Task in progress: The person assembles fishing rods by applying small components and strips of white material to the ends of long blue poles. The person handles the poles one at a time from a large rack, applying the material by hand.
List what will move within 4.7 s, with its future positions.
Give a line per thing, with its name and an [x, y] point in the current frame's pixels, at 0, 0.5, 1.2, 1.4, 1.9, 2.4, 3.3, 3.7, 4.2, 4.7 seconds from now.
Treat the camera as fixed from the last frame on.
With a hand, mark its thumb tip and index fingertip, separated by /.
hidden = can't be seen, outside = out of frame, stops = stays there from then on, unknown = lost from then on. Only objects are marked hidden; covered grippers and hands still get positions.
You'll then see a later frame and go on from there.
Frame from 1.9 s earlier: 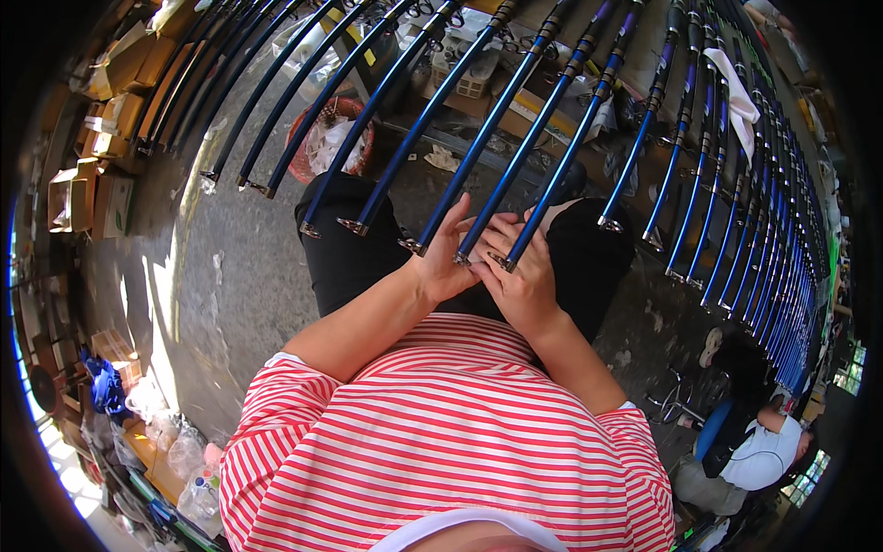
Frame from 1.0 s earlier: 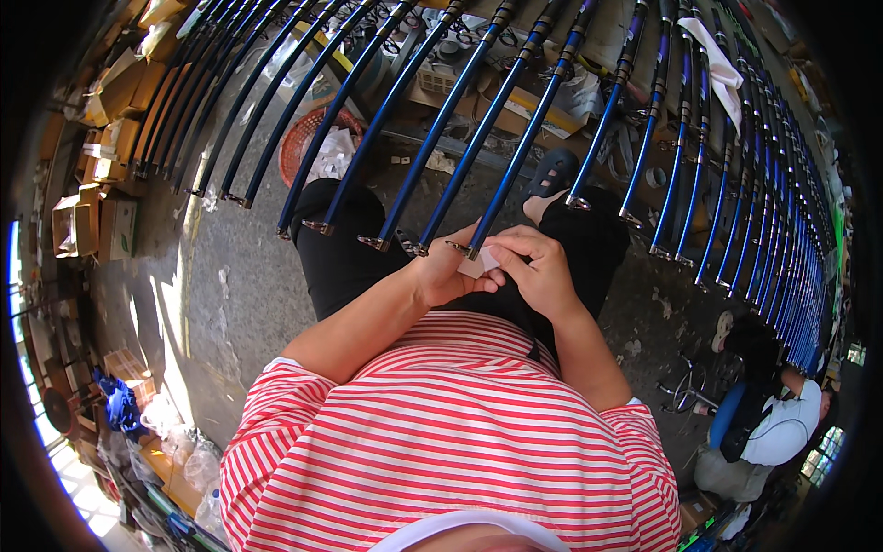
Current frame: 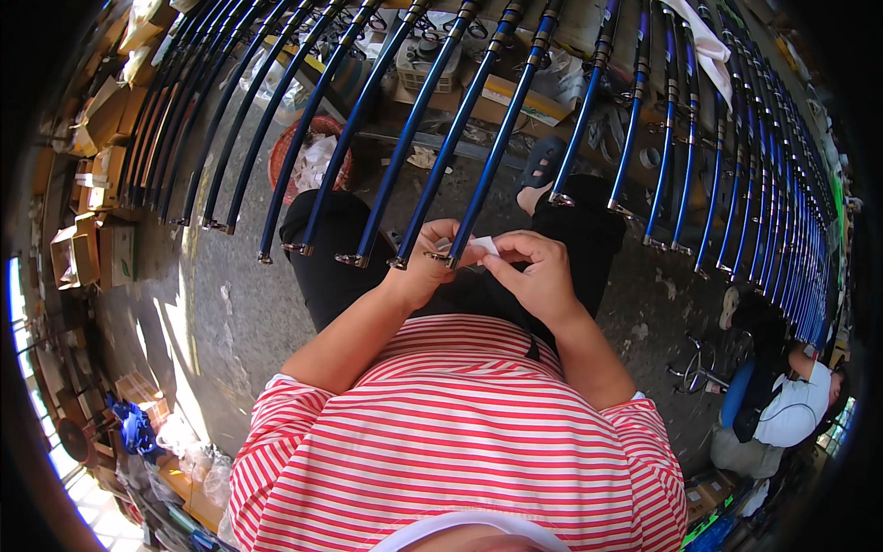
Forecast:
small white strip: [484, 246] [487, 248] [484, 246] [490, 245] [479, 263] [469, 276] [464, 283] [465, 281] [515, 267] [562, 253]
blue fishing rod: [589, 97] [589, 97] [589, 97] [589, 97] [589, 97] [589, 97] [589, 97] [589, 97] [589, 97] [603, 129]
left hand: [479, 252]/[473, 247] [479, 243]/[476, 248] [476, 254]/[476, 247] [484, 243]/[482, 233] [467, 182]/[500, 182] [466, 191]/[499, 192] [475, 207]/[499, 205] [487, 210]/[488, 203] [480, 152]/[513, 186] [532, 172]/[565, 173]
right hand: [490, 255]/[491, 244] [486, 260]/[491, 237] [491, 255]/[494, 247] [494, 254]/[500, 247] [482, 277]/[492, 267] [471, 290]/[481, 280] [468, 295]/[473, 284] [471, 292]/[474, 283] [510, 279]/[521, 274] [555, 267]/[568, 261]

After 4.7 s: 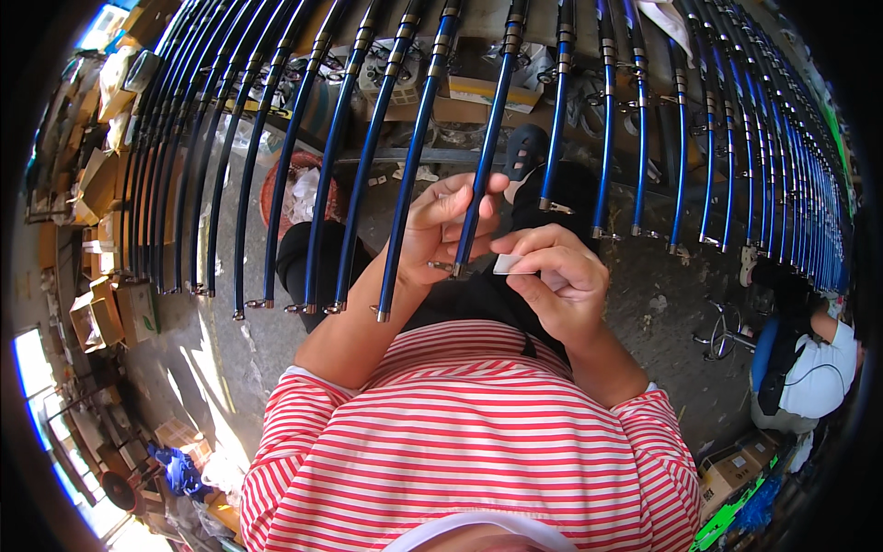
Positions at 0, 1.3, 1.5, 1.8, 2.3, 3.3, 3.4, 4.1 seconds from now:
small white strip: [506, 264] [471, 292] [471, 294] [471, 297] [500, 275] [531, 295] stops
blue fishing rod: [493, 131] [486, 155] [484, 156] [483, 158] [490, 153] stops
blue fishing rod: [561, 101] [561, 101] [561, 101] [561, 101] [561, 101] [556, 167] stops
small white paper piece: hidden [450, 221] [452, 223] hidden hidden [502, 220] [502, 220] [510, 221]
left hand: [460, 186]/[499, 177] [461, 231]/[491, 214] [467, 236]/[491, 224] [471, 240]/[481, 228] [450, 167]/[489, 208] [507, 229]/[548, 220] [508, 228]/[548, 220] [516, 237]/[542, 233]
right hand: [502, 279]/[513, 272] [473, 302]/[481, 293] [475, 303]/[480, 296] [478, 304]/[479, 297] [499, 290]/[507, 284] [531, 307]/[540, 297] stops

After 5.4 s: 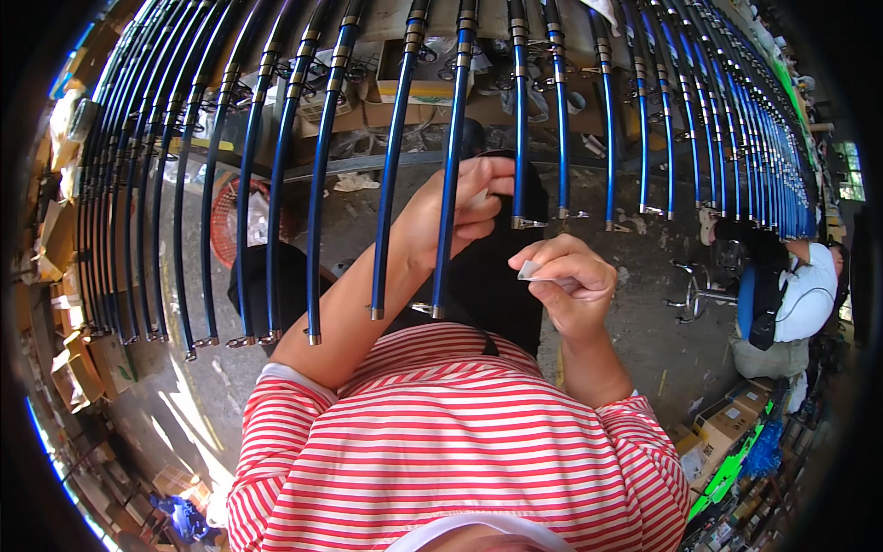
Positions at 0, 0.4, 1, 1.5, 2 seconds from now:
small white strip: [530, 270] [536, 267] [509, 291] stops
blue fishing rod: [521, 110] [513, 142] [507, 156] [509, 160] [509, 165]
small white paper piece: [480, 199] [469, 210] [468, 218] [466, 224] [475, 226]
left hand: [480, 157]/[508, 172] [490, 205]/[524, 202] [479, 227]/[518, 218] [481, 229]/[507, 222] [491, 240]/[512, 234]
right hand: [522, 285]/[531, 279] [531, 280]/[544, 276] [508, 298]/[516, 290] [508, 302]/[514, 293] [508, 306]/[514, 296]

